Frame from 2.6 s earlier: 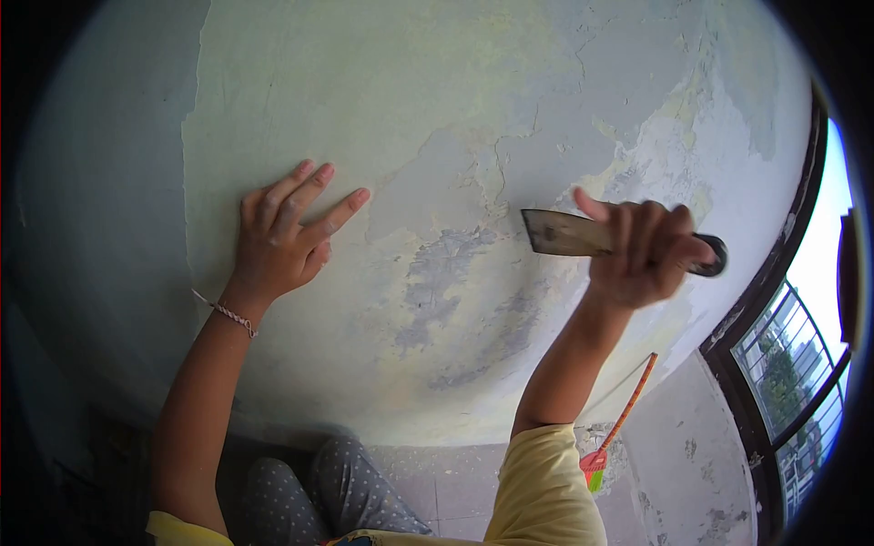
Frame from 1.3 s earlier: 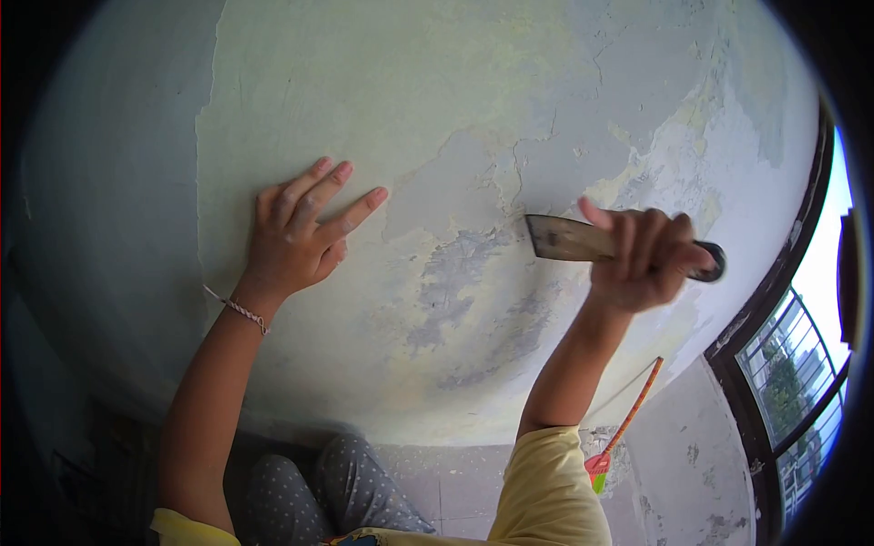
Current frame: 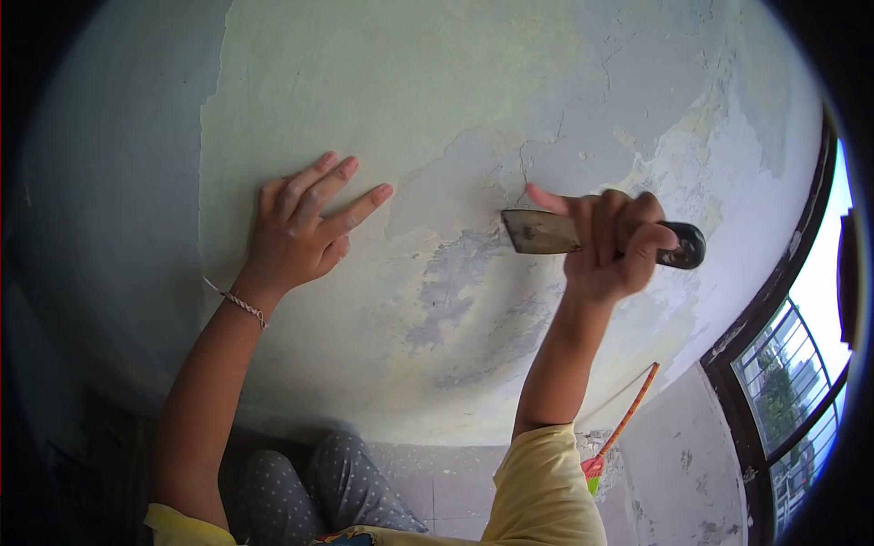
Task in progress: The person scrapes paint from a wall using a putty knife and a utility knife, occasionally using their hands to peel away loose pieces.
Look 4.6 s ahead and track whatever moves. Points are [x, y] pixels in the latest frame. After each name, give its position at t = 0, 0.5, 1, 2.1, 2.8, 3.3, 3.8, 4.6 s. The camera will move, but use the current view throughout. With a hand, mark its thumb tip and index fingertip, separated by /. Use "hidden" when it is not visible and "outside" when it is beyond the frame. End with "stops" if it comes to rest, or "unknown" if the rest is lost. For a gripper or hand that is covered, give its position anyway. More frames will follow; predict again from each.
putty knife with black handle: [598, 236] [565, 252] [413, 463] [433, 479] [429, 477] [434, 481] [442, 481] [465, 510]
left hand: [329, 218]/[383, 193] [334, 221]/[385, 195] [234, 537]/[221, 522] [175, 488]/[173, 494] [210, 458]/[192, 440] [184, 461]/[158, 440] [292, 532]/[289, 521] outside
right hand: [711, 262]/[651, 261] [659, 248]/[596, 259] [396, 443]/[408, 457] [422, 454]/[428, 463] [415, 455]/[421, 459] [418, 461]/[424, 465] [426, 464]/[431, 468] [447, 496]/[456, 496]

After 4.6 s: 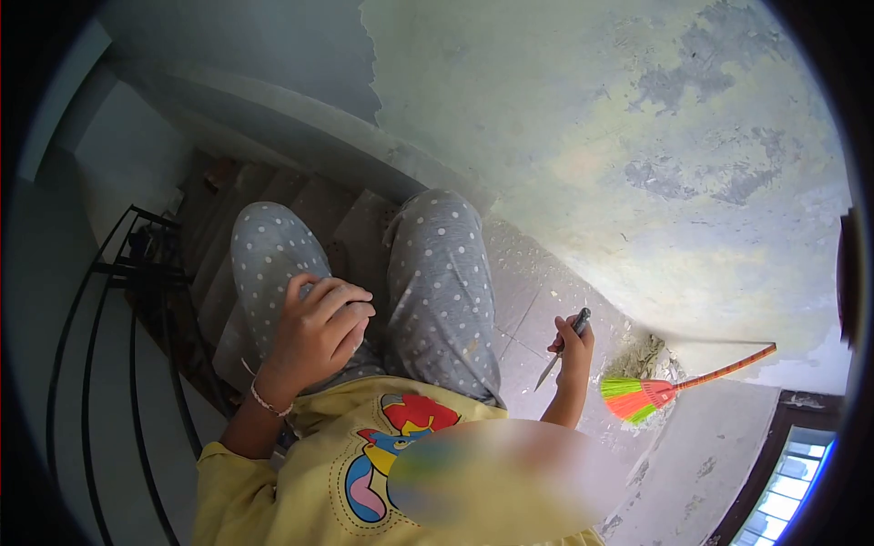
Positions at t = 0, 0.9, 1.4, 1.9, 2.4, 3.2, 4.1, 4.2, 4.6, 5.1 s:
putty knife with black handle: [564, 348] [559, 344] [644, 316] hidden hidden hidden hidden hidden hidden hidden
left hand: [359, 323]/[366, 318] [419, 365]/[408, 351] [471, 241]/[481, 210] [575, 89]/[609, 55] [460, 71]/[477, 28] [429, 62]/[403, 0] stops
right hand: [558, 318]/[565, 324] [553, 313]/[562, 314] [646, 298]/[649, 298] unknown

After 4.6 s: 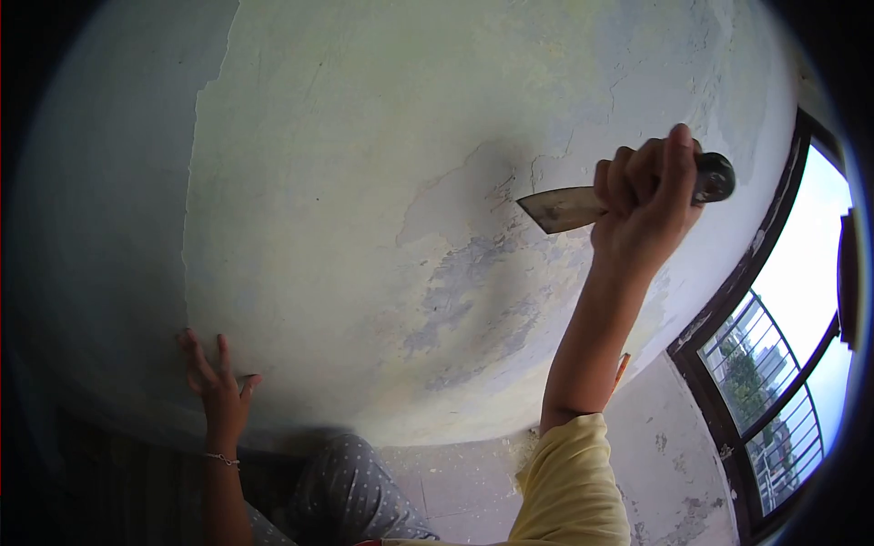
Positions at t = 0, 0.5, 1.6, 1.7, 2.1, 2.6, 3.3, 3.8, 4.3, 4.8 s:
putty knife with black handle: [623, 197] [632, 210] [649, 225] [582, 207] [525, 215] [631, 203] [633, 188] [569, 194] [650, 206] [601, 196]
right hand: [685, 125]/[665, 181] [686, 140]/[668, 191] [747, 202]/[702, 241] [631, 134]/[621, 183] [567, 131]/[567, 172] [715, 152]/[679, 211] [720, 136]/[687, 189] [632, 122]/[611, 171] [738, 176]/[696, 224] [681, 145]/[652, 190]

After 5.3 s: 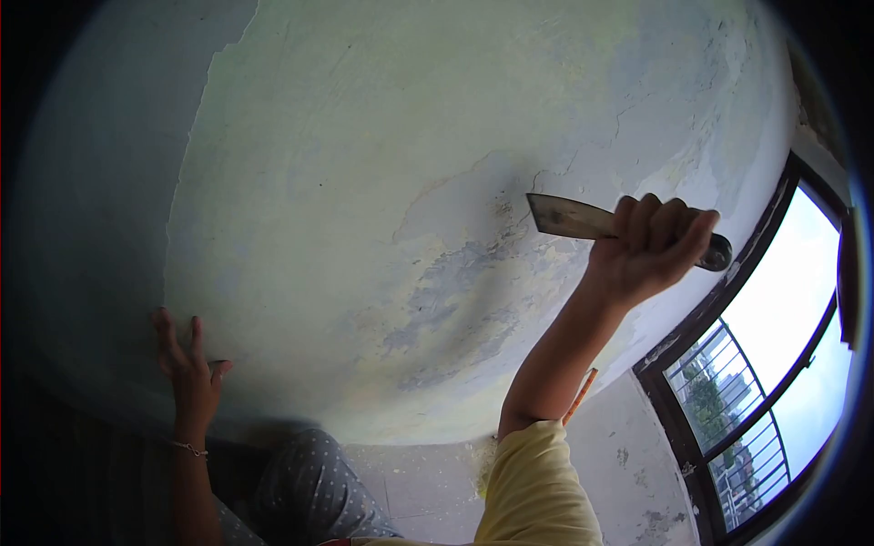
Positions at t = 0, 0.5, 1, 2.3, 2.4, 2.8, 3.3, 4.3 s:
putty knife with black handle: [627, 229] [574, 217] [580, 229] [617, 238] [611, 235] [612, 242] [642, 252] [651, 259]
right hand: [714, 214]/[671, 250] [644, 171]/[619, 207] [652, 184]/[623, 216] [695, 226]/[648, 243] [683, 211]/[638, 231] [685, 222]/[642, 247] [723, 253]/[674, 269] [717, 249]/[676, 264]

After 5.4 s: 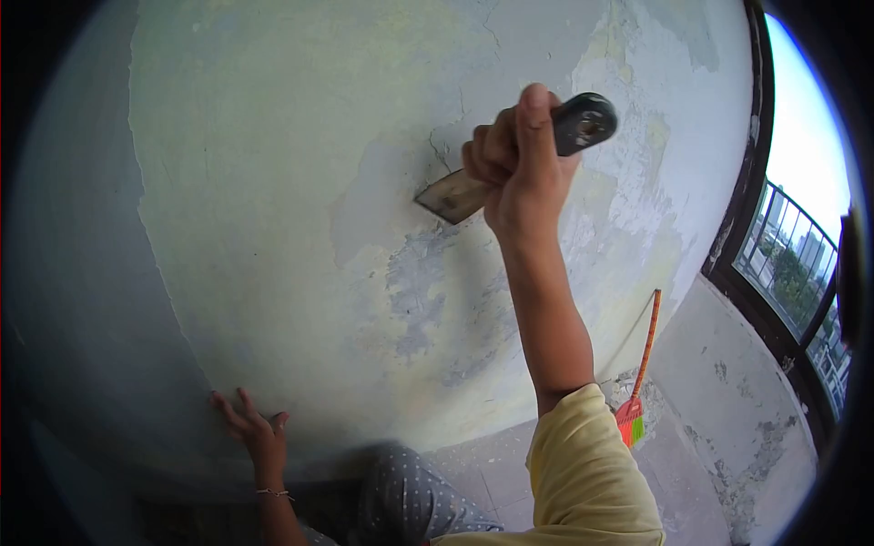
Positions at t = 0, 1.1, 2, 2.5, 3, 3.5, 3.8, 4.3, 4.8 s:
putty knife with black handle: [505, 167] [500, 128] [550, 108] [493, 117] [514, 90] [465, 85] [497, 58] [429, 93] [544, 51]
right hand: [533, 83]/[528, 134] [547, 23]/[536, 100] [634, 10]/[596, 95] [533, 15]/[515, 77] outside/[567, 65] outside/[498, 47] outside/[539, 36] outside/[460, 51] outside/[600, 43]

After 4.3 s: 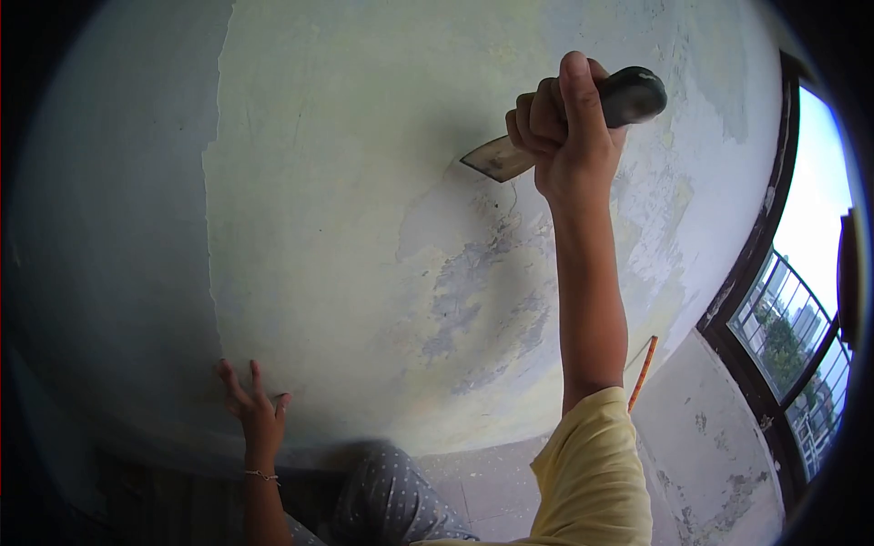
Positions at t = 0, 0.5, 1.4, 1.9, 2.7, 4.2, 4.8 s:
putty knife with black handle: [554, 136] [639, 129] [614, 136] [530, 144] [359, 496] [363, 504] [269, 424]
left hand: [285, 397]/[251, 362] [283, 396]/[249, 361] [283, 397]/[248, 360] [285, 394]/[251, 361] [286, 397]/[253, 362] [284, 417]/[230, 399] [281, 440]/[234, 404]
right hand: [594, 48]/[584, 111] [713, 76]/[677, 134] [673, 68]/[650, 132] [555, 65]/[549, 113] [342, 475]/[354, 483] [340, 481]/[341, 486] [281, 408]/[289, 417]

